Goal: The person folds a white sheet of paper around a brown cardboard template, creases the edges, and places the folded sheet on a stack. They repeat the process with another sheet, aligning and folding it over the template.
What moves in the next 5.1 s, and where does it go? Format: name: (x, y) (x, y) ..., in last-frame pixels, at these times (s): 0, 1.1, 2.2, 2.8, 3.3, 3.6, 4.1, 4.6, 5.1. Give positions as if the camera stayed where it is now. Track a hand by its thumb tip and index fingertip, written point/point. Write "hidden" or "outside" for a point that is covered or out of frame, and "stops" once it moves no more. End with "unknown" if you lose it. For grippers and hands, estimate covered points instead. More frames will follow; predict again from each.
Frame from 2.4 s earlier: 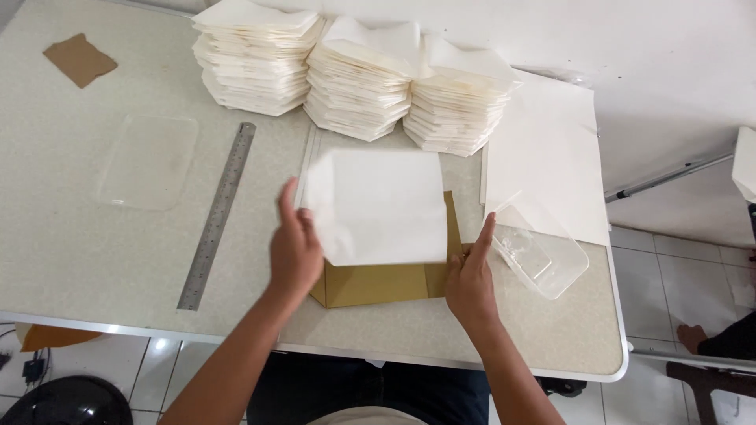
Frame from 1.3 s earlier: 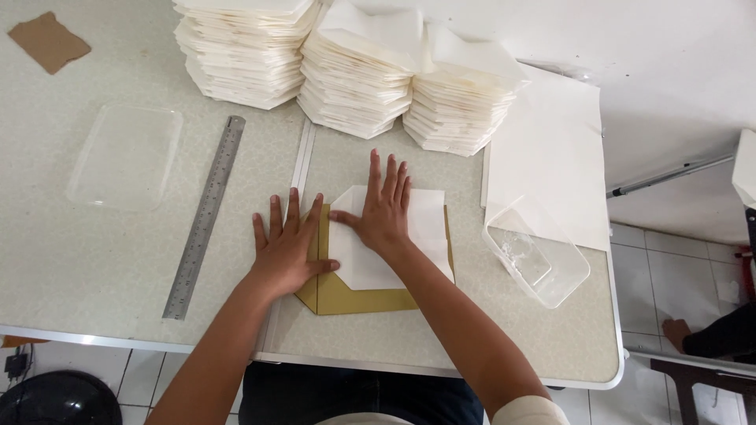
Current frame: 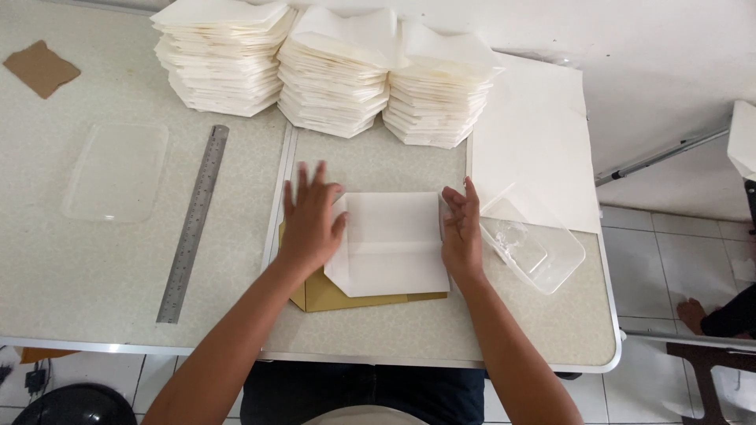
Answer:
folded white paper bag: (390, 243) (384, 256) (348, 11) (362, 36) (346, 34) stops
brown cardboard template: (354, 301) (312, 290) (364, 261) (363, 262) (363, 262) (363, 262) (363, 262) (362, 262) (361, 239)
clear plastic container: (532, 240) (532, 240) (532, 240) (532, 240) (532, 240) (532, 240) (532, 240) (532, 240) (566, 266)
left hand: (342, 215)/(339, 193) (357, 222)/(354, 192) (261, 21)/(268, 3) (374, 46)/(361, 16) (367, 71)/(363, 70) (360, 77)/(364, 72) (397, 161)/(399, 137) (367, 262)/(368, 211) (365, 229)/(322, 191)
right hand: (449, 215)/(466, 179) (426, 210)/(445, 165) (436, 210)/(457, 166) (433, 210)/(450, 164) (426, 210)/(446, 163) (426, 211)/(444, 163) (424, 209)/(433, 171) (456, 199)/(471, 163) (494, 219)/(521, 178)

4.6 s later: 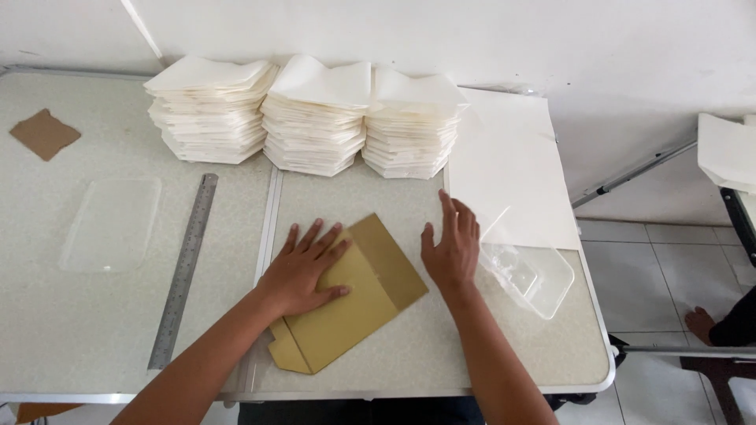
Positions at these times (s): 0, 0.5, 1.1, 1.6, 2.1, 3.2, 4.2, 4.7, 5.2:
brown cardboard template: (347, 293) (345, 270) (338, 273) stops
white paper sheet: (513, 168) (513, 168) (513, 168) (513, 168) (513, 168) (509, 166) (372, 198) (365, 184) (327, 194)
clear plastic container: (524, 266) (537, 287) (505, 307) (459, 331) stops
left hand: (351, 292)/(350, 243) (348, 260)/(306, 226) (350, 256)/(302, 231) (348, 256)/(302, 231) (348, 255)/(302, 230) (347, 257)/(302, 231) (352, 260)/(326, 203) (252, 205)/(240, 179) (205, 203)/(151, 188)
right hand: (433, 225)/(443, 191) (470, 242)/(491, 201) (446, 233)/(473, 186) (442, 228)/(472, 183) (444, 227)/(471, 181) (481, 223)/(471, 178) (427, 215)/(450, 174) (464, 154)/(523, 91) (449, 183)/(481, 150)

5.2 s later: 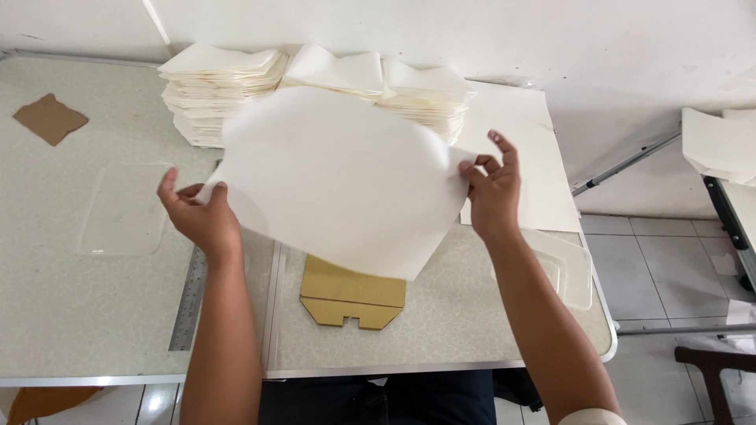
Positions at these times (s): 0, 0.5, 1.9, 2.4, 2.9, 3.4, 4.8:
brown cardboard template: (352, 289) (352, 289) (320, 325) (334, 320) (572, 160) (436, 233) (386, 261)
white paper sheet: (343, 179) (329, 253) (304, 247) (312, 249) (334, 260) (329, 279) (387, 342)
left hand: (224, 186)/(173, 169) (347, 240)/(336, 202) (328, 224)/(315, 197) (329, 219)/(318, 197) (373, 247)/(359, 209) (381, 257)/(376, 219) (375, 348)/(353, 252)
right hand: (465, 166)/(495, 134) (432, 198)/(446, 167) (394, 270)/(407, 199) (418, 256)/(472, 202) (670, 136)/(689, 173) (487, 147)/(527, 100) (442, 266)/(452, 212)

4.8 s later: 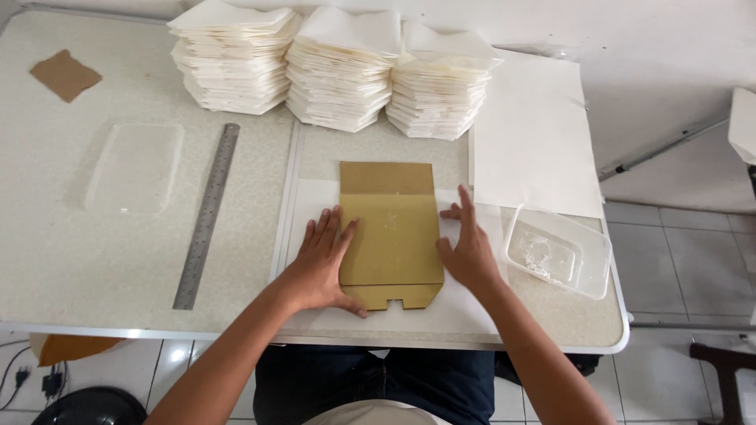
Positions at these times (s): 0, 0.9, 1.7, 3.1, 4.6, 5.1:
brown cardboard template: (390, 235) (392, 211) (402, 210) (395, 218) (428, 210) (428, 210)
white paper sheet: (384, 321) (384, 321) (384, 321) (384, 321) (338, 268) (335, 252)
left hand: (372, 320)/(356, 223) (362, 304)/(359, 221) (367, 305)/(369, 221) (346, 229)/(355, 199) (344, 206)/(331, 185) (323, 232)/(318, 245)
right hand: (447, 243)/(461, 188) (455, 256)/(452, 208) (456, 253)/(450, 209) (440, 257)/(444, 213) stops

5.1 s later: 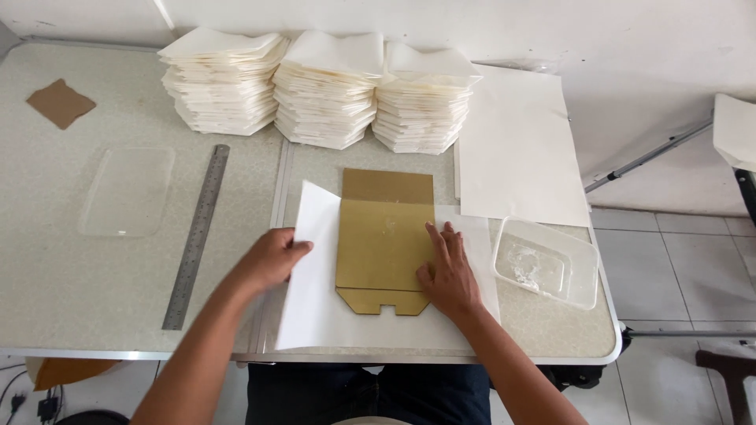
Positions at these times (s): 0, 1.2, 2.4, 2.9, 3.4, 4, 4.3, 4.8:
white paper sheet: (319, 269) (373, 288) (375, 308) (377, 313) (375, 302) (377, 322) (390, 334) (399, 333)
left hand: (309, 249)/(304, 262) (387, 261)/(384, 263) (391, 258)/(385, 262) (399, 264)/(391, 265) (395, 259)/(384, 212) (408, 281)/(399, 236) (413, 294)/(403, 250) (408, 291)/(401, 255)
right hand: (428, 268)/(427, 225) (414, 293)/(429, 225) (397, 314)/(419, 233) (398, 314)/(418, 233) (399, 315)/(416, 235) (397, 313)/(416, 235) (403, 310)/(416, 236) (400, 292)/(424, 222)

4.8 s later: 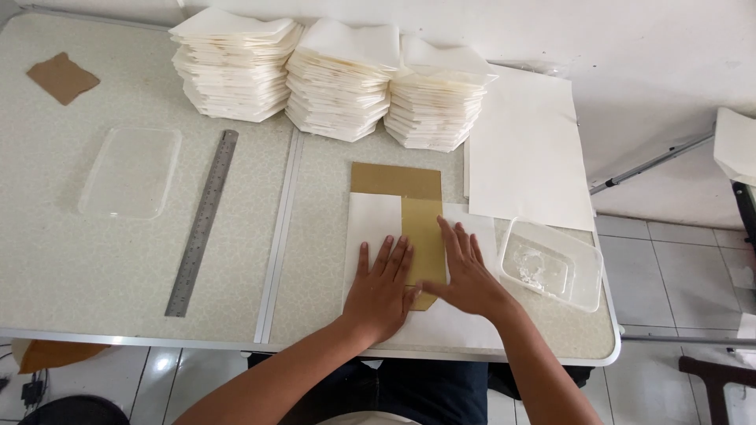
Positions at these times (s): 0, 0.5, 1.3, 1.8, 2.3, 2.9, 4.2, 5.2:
white paper sheet: (408, 328) (386, 297) (382, 287) (382, 272) (383, 277) (386, 291) stops
left hand: (419, 287)/(412, 251) (384, 282)/(399, 258) (344, 355)/(374, 251) (340, 398)/(388, 313) (372, 335)/(383, 345) (387, 228)/(382, 198) stops
right hand: (411, 288)/(436, 219) (371, 234)/(360, 196) (370, 239)/(354, 199) (372, 238)/(360, 203) (375, 234)/(364, 198) (413, 222)/(407, 184) (392, 247)/(399, 215) (381, 238)/(394, 204)

